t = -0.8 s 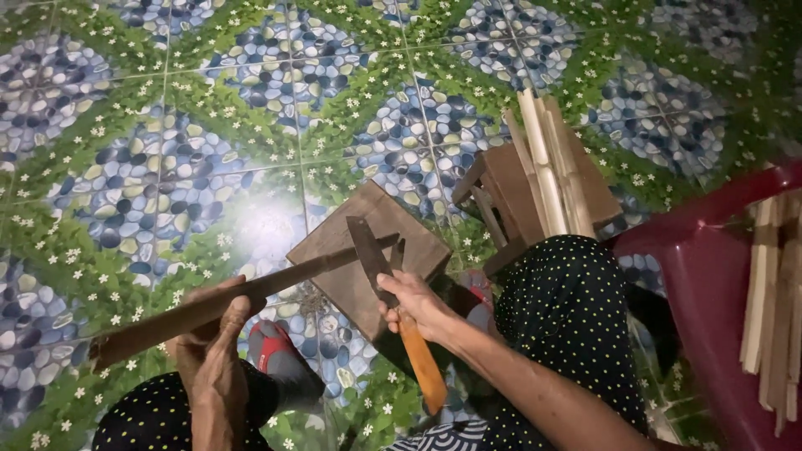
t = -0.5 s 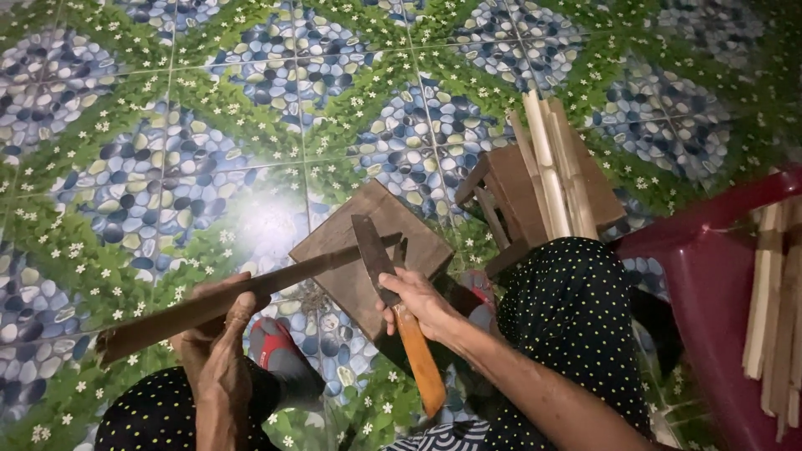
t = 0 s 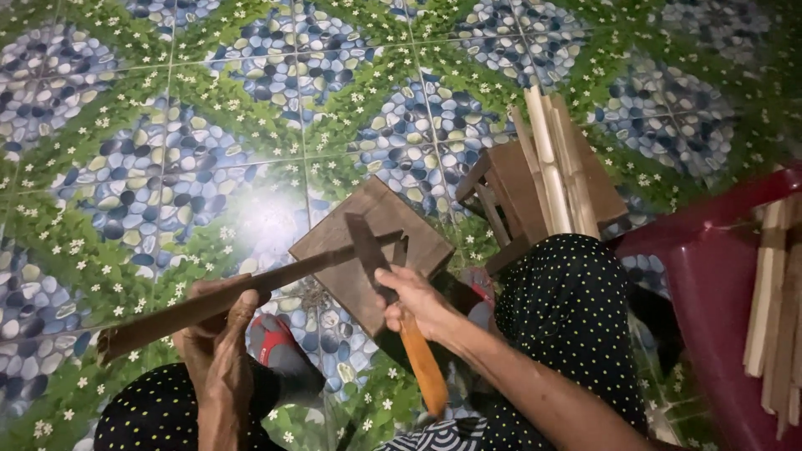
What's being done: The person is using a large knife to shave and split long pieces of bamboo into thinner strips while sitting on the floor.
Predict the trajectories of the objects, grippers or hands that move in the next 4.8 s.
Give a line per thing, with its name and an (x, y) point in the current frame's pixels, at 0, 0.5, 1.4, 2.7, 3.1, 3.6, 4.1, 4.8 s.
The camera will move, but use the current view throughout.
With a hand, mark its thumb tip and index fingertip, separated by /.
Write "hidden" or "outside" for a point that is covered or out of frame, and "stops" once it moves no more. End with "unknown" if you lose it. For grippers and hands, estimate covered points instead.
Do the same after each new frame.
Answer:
large knife with orange handle: (400, 309) (378, 324) (380, 321) (378, 327) (374, 322) (372, 330) (360, 352) (264, 406)
long dark bamboo strip: (253, 289) (258, 287) (263, 290) (264, 298) (267, 295) (269, 296) (277, 297) (279, 288)
left hand: (253, 291)/(245, 286) (256, 292)/(251, 285) (267, 297)/(258, 292) (272, 298)/(265, 292) (276, 297)/(266, 291) (286, 297)/(282, 294) (290, 298)/(286, 292) (278, 301)/(251, 288)
right hand: (373, 280)/(368, 286) (356, 287)/(354, 294) (355, 282)/(360, 289) (355, 280)/(353, 284) (346, 284)/(351, 291) (344, 290)/(351, 294) (340, 308)/(337, 318) (244, 384)/(249, 370)

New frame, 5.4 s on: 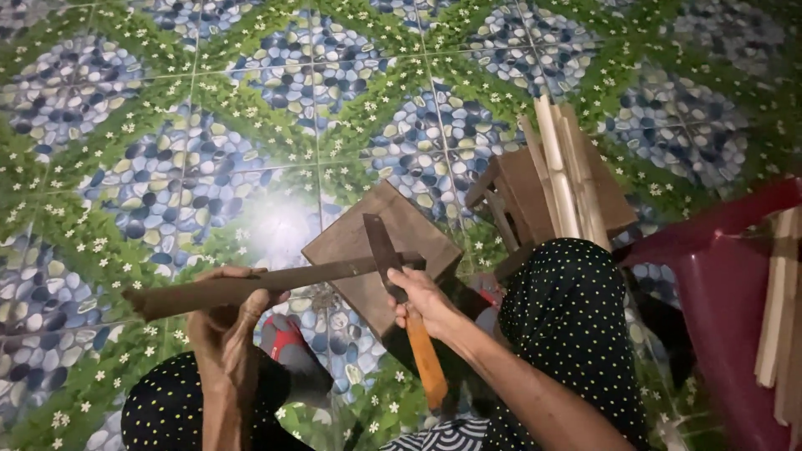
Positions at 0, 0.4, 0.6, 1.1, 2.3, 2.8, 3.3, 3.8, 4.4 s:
large knife with orange handle: (406, 309) (400, 321) (396, 330) (425, 309) (390, 328) (406, 323) (411, 317) (404, 319) (393, 324)
long dark bamboo strip: (276, 282) (277, 282) (274, 282) (262, 284) (261, 283) (260, 286) (258, 284) (265, 285) (267, 285)
left hand: (263, 293)/(243, 275) (266, 290)/(247, 276) (265, 286)/(246, 277) (243, 287)/(227, 283) (242, 285)/(227, 284) (245, 277)/(233, 288) (241, 277)/(230, 289) (249, 279)/(249, 295) (253, 281)/(246, 297)
right hand: (387, 272)/(392, 282) (380, 283)/(379, 292) (372, 292)/(375, 301) (414, 274)/(411, 285) (366, 298)/(362, 305) (387, 285)/(386, 293) (394, 282)/(393, 290) (386, 284)/(387, 292) (370, 293)/(365, 299)

